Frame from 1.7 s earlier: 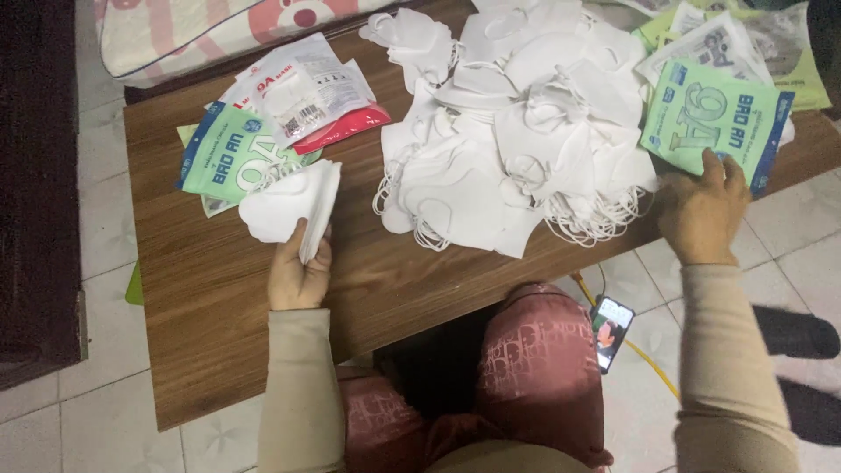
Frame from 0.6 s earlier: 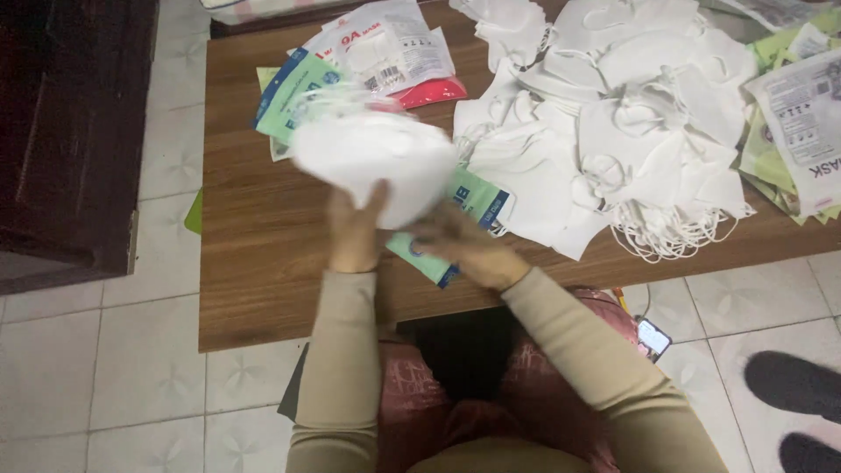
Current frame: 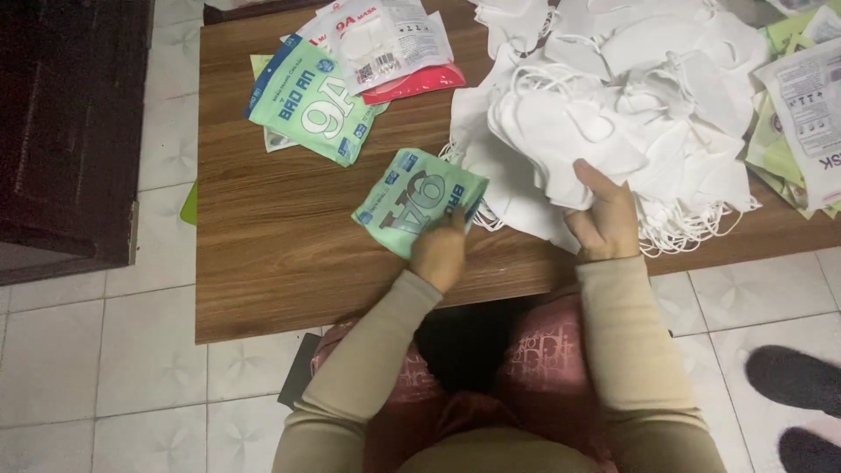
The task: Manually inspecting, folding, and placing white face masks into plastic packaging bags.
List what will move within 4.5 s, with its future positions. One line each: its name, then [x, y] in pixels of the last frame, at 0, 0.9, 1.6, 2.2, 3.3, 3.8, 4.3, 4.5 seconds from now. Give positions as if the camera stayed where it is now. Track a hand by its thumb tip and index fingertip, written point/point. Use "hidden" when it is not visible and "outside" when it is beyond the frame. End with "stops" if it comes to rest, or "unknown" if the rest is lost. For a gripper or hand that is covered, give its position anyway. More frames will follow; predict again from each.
stack of white face masks: [568, 138] [464, 218] [482, 207] hidden hidden hidden hidden hidden
green Bao An 9A packaging bag: [418, 201] [360, 189] [423, 180] [468, 223] [342, 71] stops
stack of white face masks: hidden hidden hidden hidden hidden [499, 218] [433, 181] [433, 185]
left hand: [461, 240]/[459, 210] [419, 203]/[408, 177] [456, 215]/[463, 187] [432, 195]/[385, 160] [457, 201]/[455, 188] [475, 204]/[478, 188] [402, 176]/[407, 169] [410, 182]/[411, 175]
right hand: [576, 163]/[585, 132] [480, 231]/[478, 205] [457, 207]/[464, 191] [490, 185]/[487, 179] [561, 190]/[570, 172] [512, 194]/[511, 190] [504, 221]/[500, 205] [504, 218]/[500, 209]

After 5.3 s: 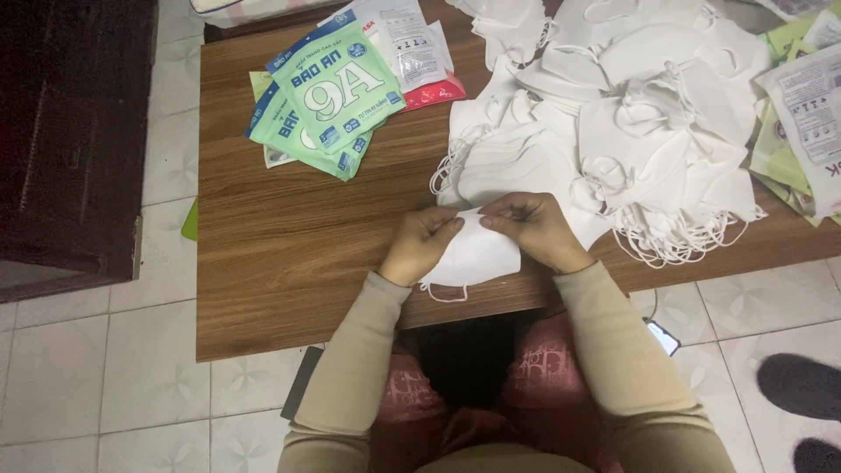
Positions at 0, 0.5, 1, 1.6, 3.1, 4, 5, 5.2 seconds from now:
stack of white face masks: [470, 252] [444, 220] [442, 218] [444, 222] [461, 262] [421, 205] [457, 247] [456, 246]
white face mask: hidden [519, 197] [519, 199] [484, 250] hidden hidden hidden hidden
white face mask: hidden hidden hidden hidden hidden [531, 178] [462, 252] hidden
left hand: [465, 217]/[468, 212] [423, 201]/[429, 191] [419, 198]/[422, 191] [436, 201]/[436, 194] [460, 227]/[457, 214] [397, 196]/[398, 186] [449, 215]/[450, 207] [445, 212]/[446, 208]
right hand: [481, 221]/[480, 211] [543, 193]/[560, 165] [549, 188]/[558, 171] [488, 218]/[492, 193] [468, 226]/[470, 216] [562, 168]/[576, 159] [477, 215]/[478, 200] [480, 212]/[479, 203]

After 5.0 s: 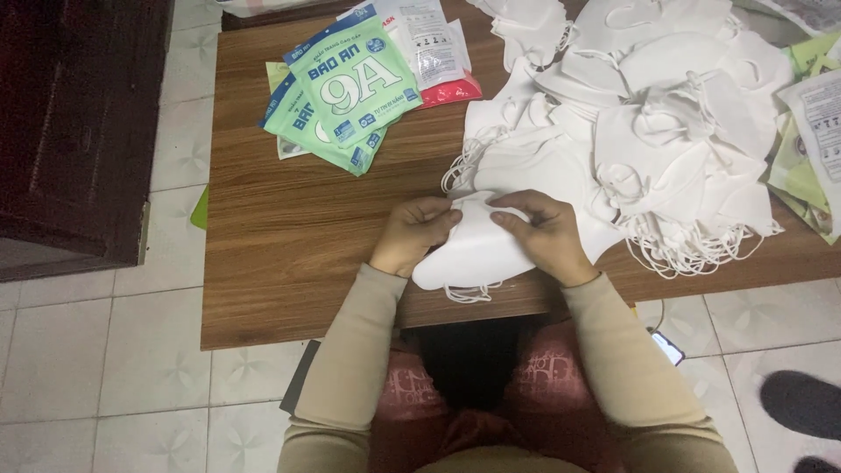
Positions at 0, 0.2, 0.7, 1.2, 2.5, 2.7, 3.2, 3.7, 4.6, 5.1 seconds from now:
stack of white face masks: [468, 247] [467, 246] [466, 239] [477, 244] [458, 234] [464, 252] [457, 246] [452, 241] [460, 252] [455, 239]
white face mask: hidden hidden hidden hidden hidden hidden [520, 178] [530, 186] [463, 258] hidden
left hand: [462, 214]/[462, 206] [457, 211]/[458, 207] [445, 206]/[447, 201] [467, 220]/[467, 206] [439, 210]/[440, 201] [458, 227]/[459, 215] [457, 222]/[455, 214] [444, 215]/[445, 211] [455, 219]/[454, 213] [444, 210]/[442, 205]
right hand: [490, 215]/[492, 201] [493, 213]/[493, 203] [508, 220]/[512, 210] [500, 196]/[502, 185] [490, 244]/[492, 227] [474, 243]/[479, 228] [521, 190]/[535, 175] [573, 167]/[581, 161] [479, 214]/[479, 210] [555, 191]/[577, 174]

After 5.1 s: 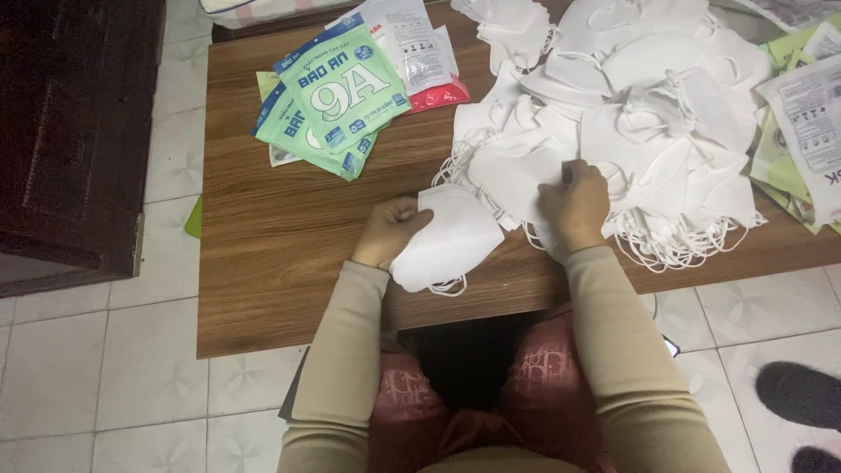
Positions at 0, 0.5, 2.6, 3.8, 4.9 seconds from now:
stack of white face masks: [447, 239] [439, 235] [389, 230] [438, 202] [425, 198]
white face mask: [519, 180] [538, 161] hidden hidden hidden
left hand: [435, 211]/[433, 206] [423, 206]/[423, 203] [383, 205]/[374, 200] [451, 217]/[436, 200] [410, 186]/[422, 175]
right hand: [544, 189]/[565, 172] [563, 163]/[581, 148] [458, 230]/[451, 211] [458, 232]/[464, 208] [482, 210]/[477, 180]

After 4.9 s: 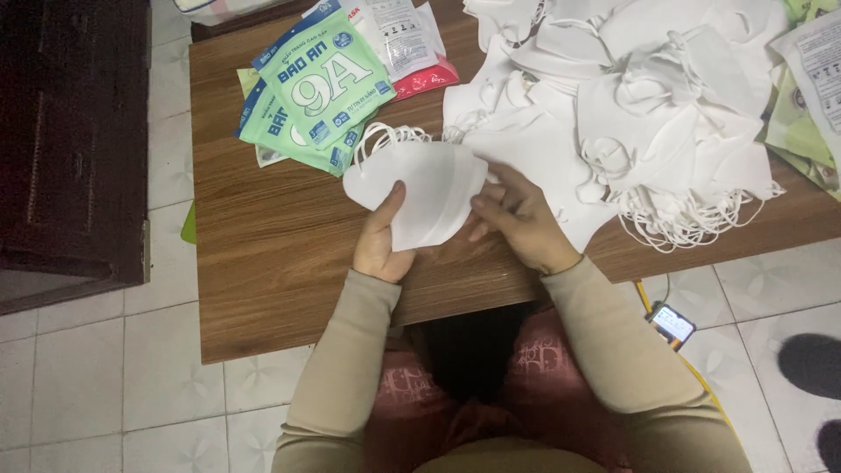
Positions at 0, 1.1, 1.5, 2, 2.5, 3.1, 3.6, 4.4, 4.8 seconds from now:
right hand: [475, 201]/[470, 168] [453, 239]/[449, 177] [462, 225]/[478, 152] [471, 216]/[493, 155] [480, 220]/[471, 184] [480, 201]/[477, 172] [481, 198]/[484, 162] [479, 207]/[478, 179] [469, 214]/[474, 174]

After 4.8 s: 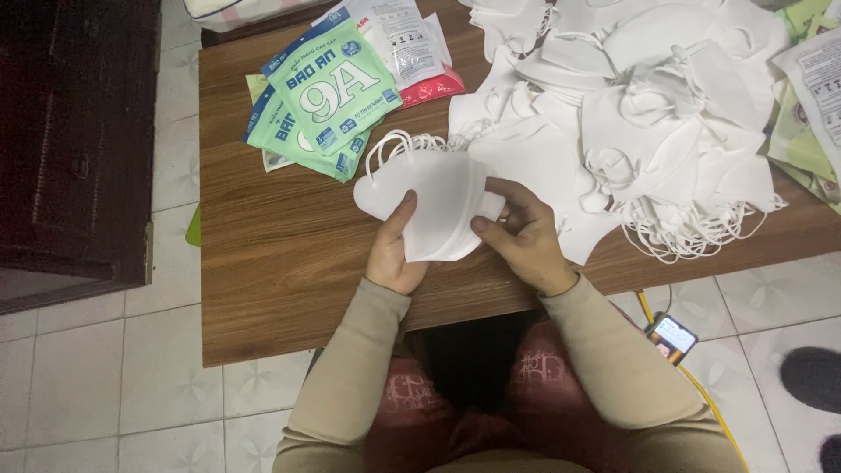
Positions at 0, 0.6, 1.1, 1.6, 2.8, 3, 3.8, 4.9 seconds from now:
stack of white face masks: [428, 201] [432, 202] [432, 202] [429, 202] [394, 191] [375, 185] [391, 190] [467, 225]
white 9A Mask packaging bag: [815, 100] [815, 100] [815, 100] [815, 100] outside outside [391, 253] [372, 208]
left hand: [411, 189]/[432, 175] [414, 190]/[433, 177] [415, 191]/[434, 176] [417, 191]/[431, 176] [406, 196]/[398, 175] [382, 190]/[371, 167] [420, 185]/[381, 172] [421, 211]/[418, 199]
right hand: [475, 221]/[481, 181] [478, 215]/[490, 168] [483, 210]/[495, 159] [489, 205]/[496, 159] outside outside [453, 236]/[451, 205] [472, 225]/[474, 200]

